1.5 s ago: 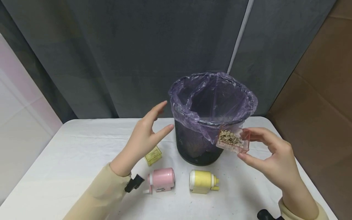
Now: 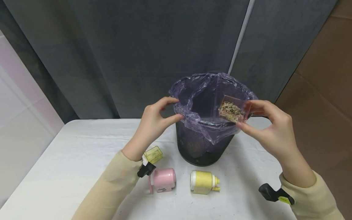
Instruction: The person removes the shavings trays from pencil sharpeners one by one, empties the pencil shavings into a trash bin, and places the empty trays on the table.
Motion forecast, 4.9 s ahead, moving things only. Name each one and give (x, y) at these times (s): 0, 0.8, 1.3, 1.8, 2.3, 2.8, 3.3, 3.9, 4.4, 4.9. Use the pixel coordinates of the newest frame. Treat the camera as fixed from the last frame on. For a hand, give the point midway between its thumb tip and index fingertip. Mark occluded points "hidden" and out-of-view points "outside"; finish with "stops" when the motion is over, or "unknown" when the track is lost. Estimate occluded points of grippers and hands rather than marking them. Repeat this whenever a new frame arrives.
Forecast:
clear pink shavings tray: (234, 110) (233, 97) (232, 92) stops
right hand: (235, 116) (233, 103) (231, 97) (229, 94) stops

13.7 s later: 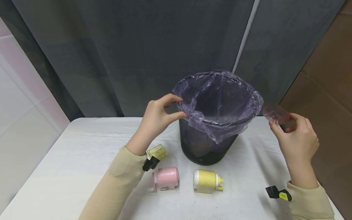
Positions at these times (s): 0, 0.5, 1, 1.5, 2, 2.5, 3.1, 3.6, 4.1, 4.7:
clear pink shavings tray: (276, 114) (272, 122) (266, 128) (263, 133) (261, 136) (259, 138) (258, 142) (257, 144) stops
right hand: (271, 119) (266, 126) (262, 131) (259, 135) (256, 138) (255, 140) (253, 143) (253, 145) (252, 147) (252, 148)

